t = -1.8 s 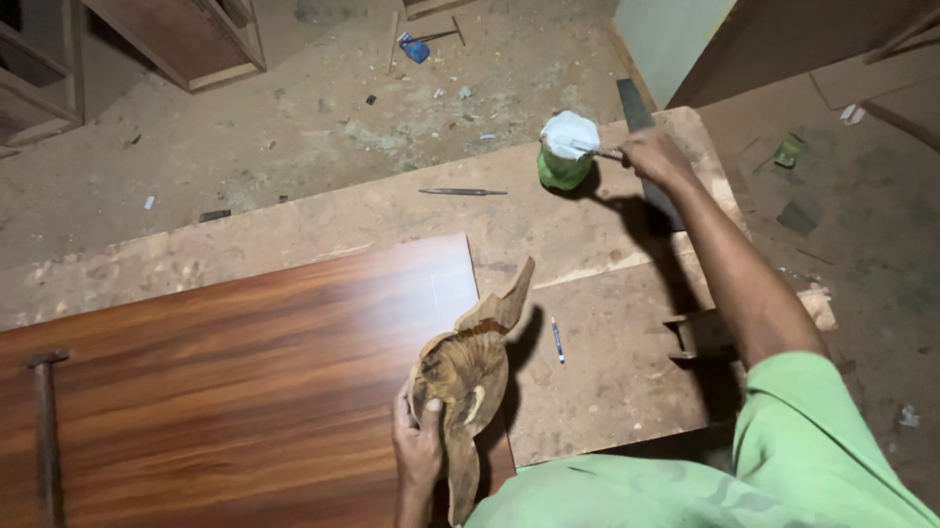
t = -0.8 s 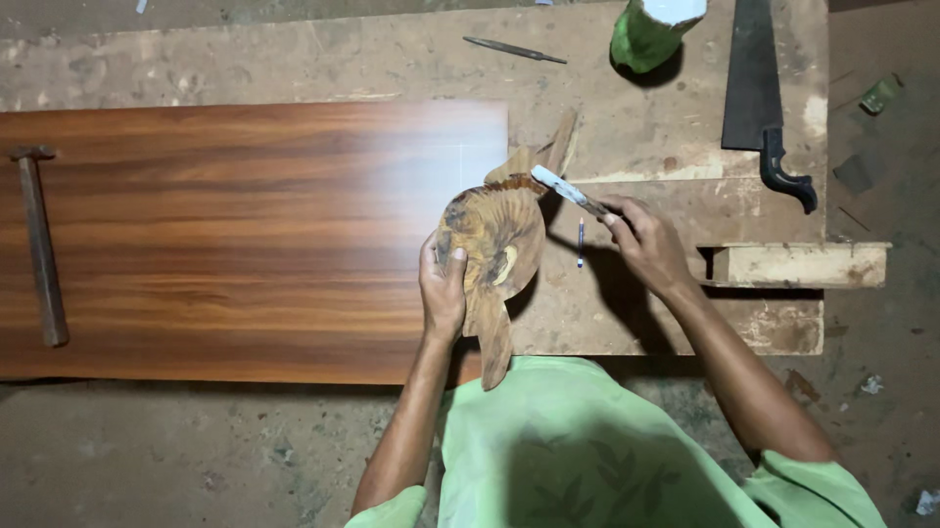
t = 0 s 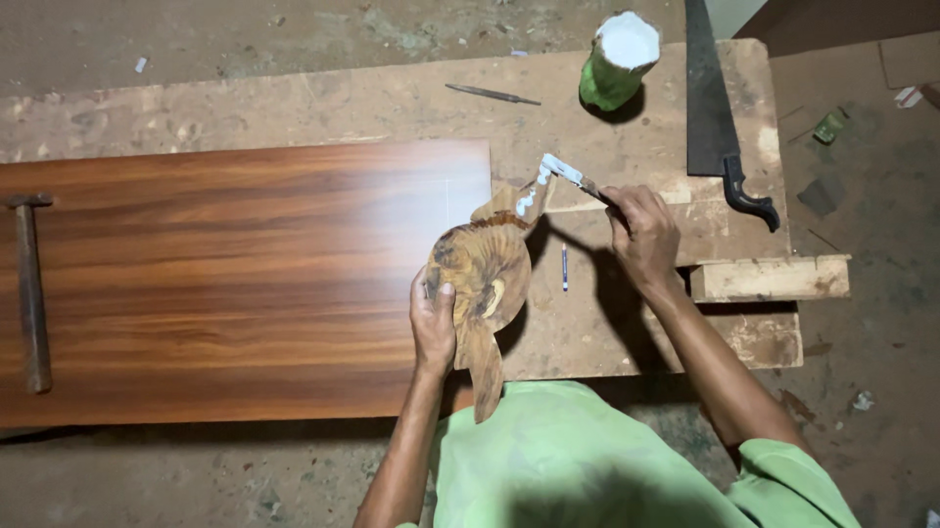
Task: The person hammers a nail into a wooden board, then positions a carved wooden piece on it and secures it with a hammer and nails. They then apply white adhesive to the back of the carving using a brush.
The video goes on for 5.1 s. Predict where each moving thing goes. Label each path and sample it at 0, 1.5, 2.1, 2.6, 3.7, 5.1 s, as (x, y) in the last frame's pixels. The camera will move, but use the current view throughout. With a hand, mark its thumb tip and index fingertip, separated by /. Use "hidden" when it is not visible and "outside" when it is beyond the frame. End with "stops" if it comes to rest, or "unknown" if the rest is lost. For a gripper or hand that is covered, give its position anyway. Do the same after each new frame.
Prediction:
carved wooden ornament: (482, 274) (483, 270) (483, 271) (483, 265) (477, 267) (453, 264)
narrow glue brush: (585, 183) (562, 230) (571, 212) (562, 212) (616, 162) (637, 42)
left hand: (448, 283)/(437, 261) (448, 278)/(437, 256) (449, 278)/(435, 256) (448, 276)/(433, 252) (440, 279)/(431, 254) (417, 280)/(410, 264)
right hand: (613, 210)/(604, 191) (598, 249)/(586, 232) (595, 241)/(588, 221) (585, 242)/(577, 224) (636, 201)/(633, 174) (654, 41)/(651, 44)

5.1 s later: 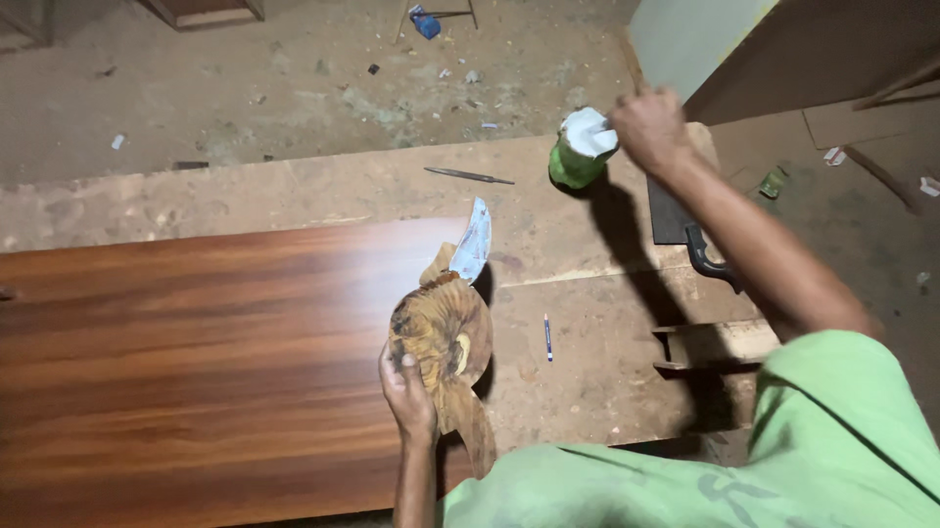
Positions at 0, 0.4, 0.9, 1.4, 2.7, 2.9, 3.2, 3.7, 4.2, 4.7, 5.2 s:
carved wooden ornament: (444, 334) (458, 319) (481, 312) (492, 325) (483, 318) (482, 317) (486, 317) (483, 316) (482, 316) (487, 317) (472, 303)
narrow glue brush: (607, 126) (631, 132) (570, 270) (553, 269) (552, 296) (570, 253) (565, 268) (560, 282) (586, 288) (580, 303) (622, 211)
left hand: (408, 352)/(401, 335) (413, 344)/(412, 324) (434, 330)/(436, 305) (440, 336)/(446, 309) (426, 329)/(434, 300) (425, 328)/(433, 300) (427, 326)/(434, 297) (424, 324)/(432, 295) (423, 327)/(435, 297) (426, 325)/(437, 296) (415, 322)/(424, 293)
right hand: (621, 125)/(619, 128) (632, 143)/(631, 134) (614, 283)/(596, 270) (593, 291)/(574, 272) (592, 300)/(576, 286) (603, 280)/(591, 261) (605, 287)/(588, 270) (595, 304)/(579, 287) (622, 309)/(606, 294) (623, 318)/(601, 304) (658, 245)/(646, 231)

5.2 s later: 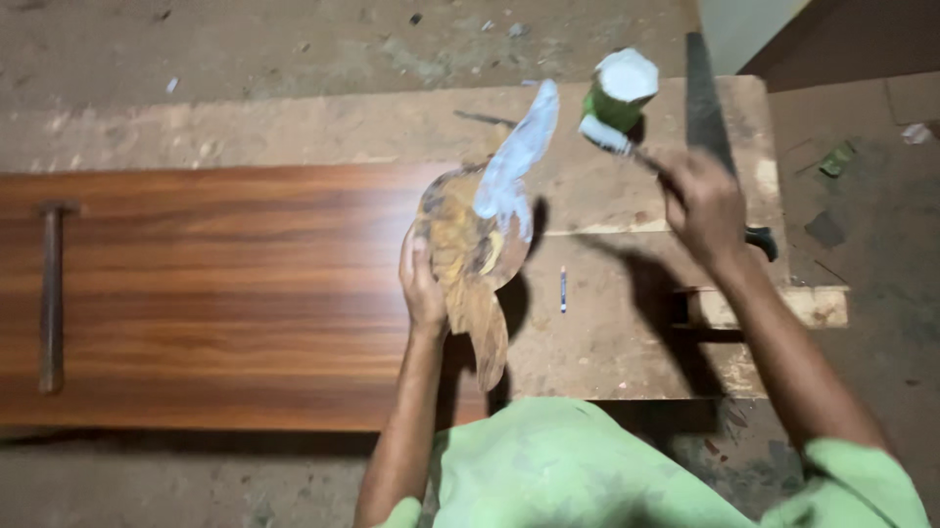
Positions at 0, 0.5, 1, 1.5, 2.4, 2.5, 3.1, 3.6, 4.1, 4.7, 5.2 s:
carved wooden ornament: (474, 230) (438, 248) (435, 245) (446, 231) (488, 230) (490, 232) (494, 234) (461, 246) (458, 245) (456, 244) (501, 205)
narrow glue brush: (629, 148) (629, 117) (629, 93) (643, 110) (565, 202) (562, 206) (572, 219) (637, 115) (637, 99) (652, 86) (573, 199)
left hand: (418, 242)/(429, 219) (384, 269)/(402, 244) (381, 267)/(396, 240) (396, 251)/(406, 227) (428, 232)/(430, 204) (429, 234)/(431, 204) (430, 228)/(432, 198) (408, 248)/(406, 220) unknown
right hand: (662, 183)/(651, 168) (632, 83)/(634, 82) (647, 88)/(640, 85) (670, 123)/(657, 114) (605, 229)/(584, 208) (602, 229)/(582, 208) (609, 239)/(589, 221) (672, 144)/(656, 125) (662, 98)/(664, 98) (675, 87)/(663, 87) (612, 210)/(594, 200)

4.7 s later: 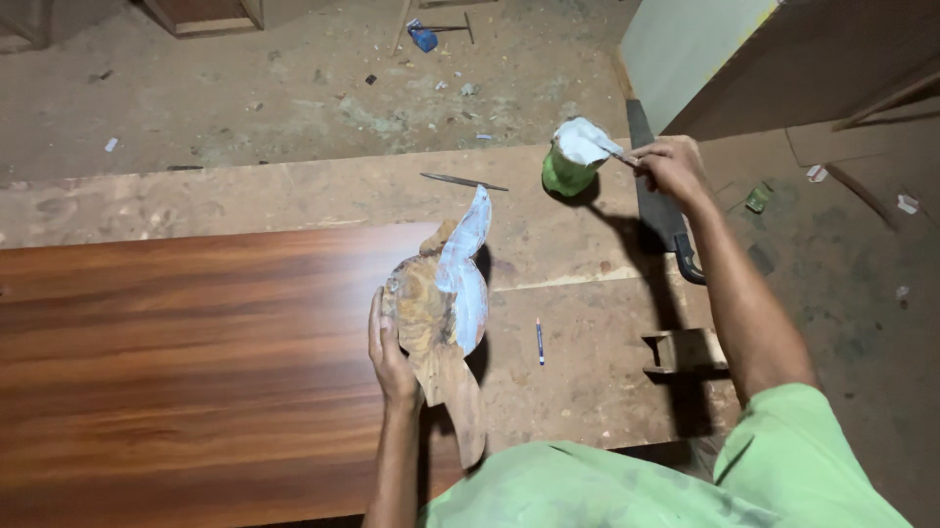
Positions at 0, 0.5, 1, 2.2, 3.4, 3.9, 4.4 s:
carved wooden ornament: (438, 314) (481, 275) (488, 276) (493, 277) stops
narrow glue brush: (620, 155) (551, 269) (538, 242) (553, 291) (542, 317) (543, 327) (522, 313)
left hand: (388, 317)/(386, 290) (426, 276)/(423, 250) (430, 279)/(429, 251) (432, 276)/(431, 245) (434, 265)/(433, 236) stops
right hand: (641, 157)/(630, 156) (588, 281)/(571, 271) (574, 264)/(560, 245) (588, 316)/(572, 300) (584, 340)/(566, 324) (590, 347)/(570, 334) (579, 325)/(554, 311)

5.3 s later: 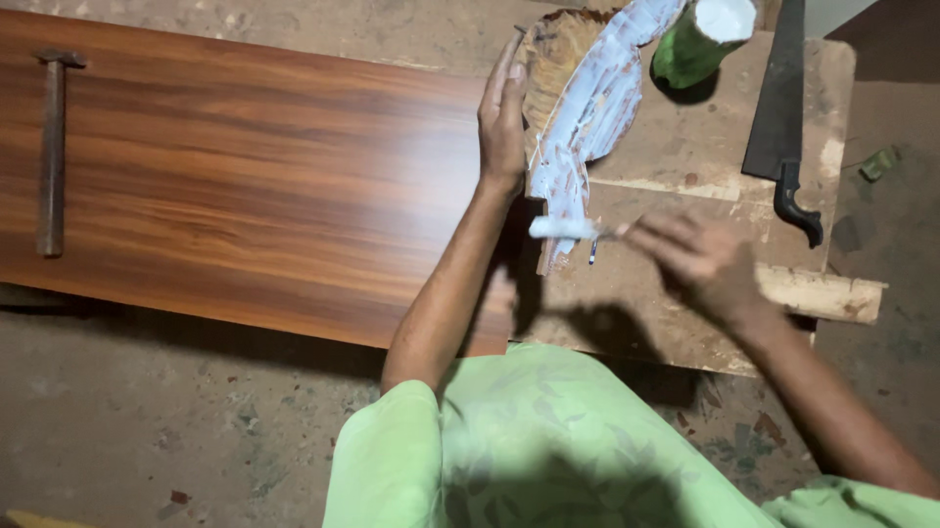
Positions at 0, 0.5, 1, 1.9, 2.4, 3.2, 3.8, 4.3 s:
carved wooden ornament: (582, 100) (581, 95) (588, 97) (588, 92) (583, 78) (465, 162) (442, 174) (451, 216)
narrow glue brush: (592, 230) (612, 255) (615, 229) (636, 190) (641, 251) (655, 219) (608, 202) (678, 180)
left hand: (515, 72)/(513, 39) (512, 70)/(511, 33) (516, 69)/(515, 31) (514, 57)/(519, 20) (509, 48)/(516, 7) (467, 199)/(436, 191) (474, 210)/(455, 207) (342, 232)/(323, 196)
right hand: (654, 240)/(625, 237) (651, 275)/(633, 252) (662, 258)/(649, 240) (670, 227)/(664, 204) (677, 274)/(664, 259) (671, 254)/(672, 229) (632, 240)/(627, 213) (687, 224)/(688, 198)

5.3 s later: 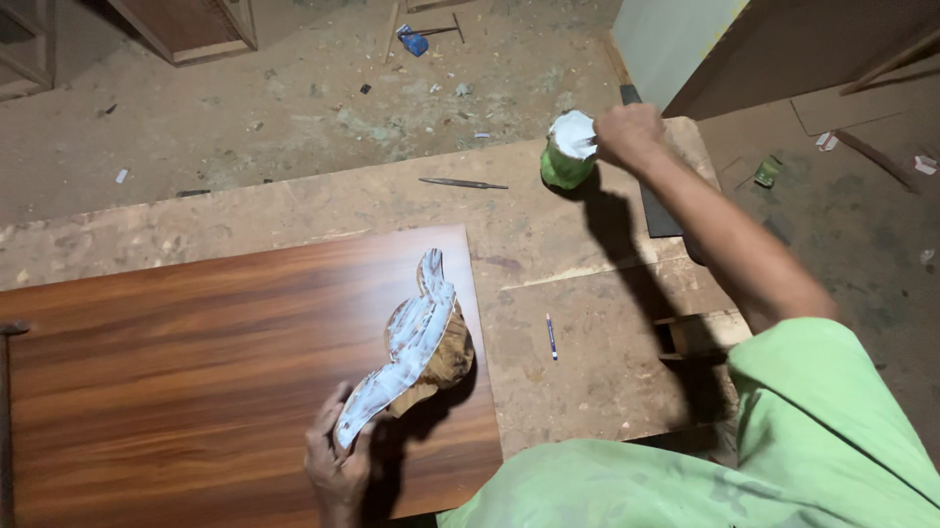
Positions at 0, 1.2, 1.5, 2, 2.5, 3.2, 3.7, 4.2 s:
carved wooden ornament: (425, 345) (408, 326) (410, 320) (416, 320) (417, 323) (424, 319) (419, 320) (416, 325)
narrow glue brush: (592, 141) (499, 310) (473, 308) (476, 289) (478, 285) (487, 295) (488, 315) (512, 312)
left hand: (369, 423)/(339, 408) (366, 408)/(335, 403) stops
right hand: (608, 135)/(610, 137) (529, 317)/(515, 304) (515, 321)/(498, 307) (510, 305)/(496, 289) (509, 304)/(493, 289) (522, 317)/(509, 303) (529, 327)/(512, 313) (544, 334)/(529, 321)

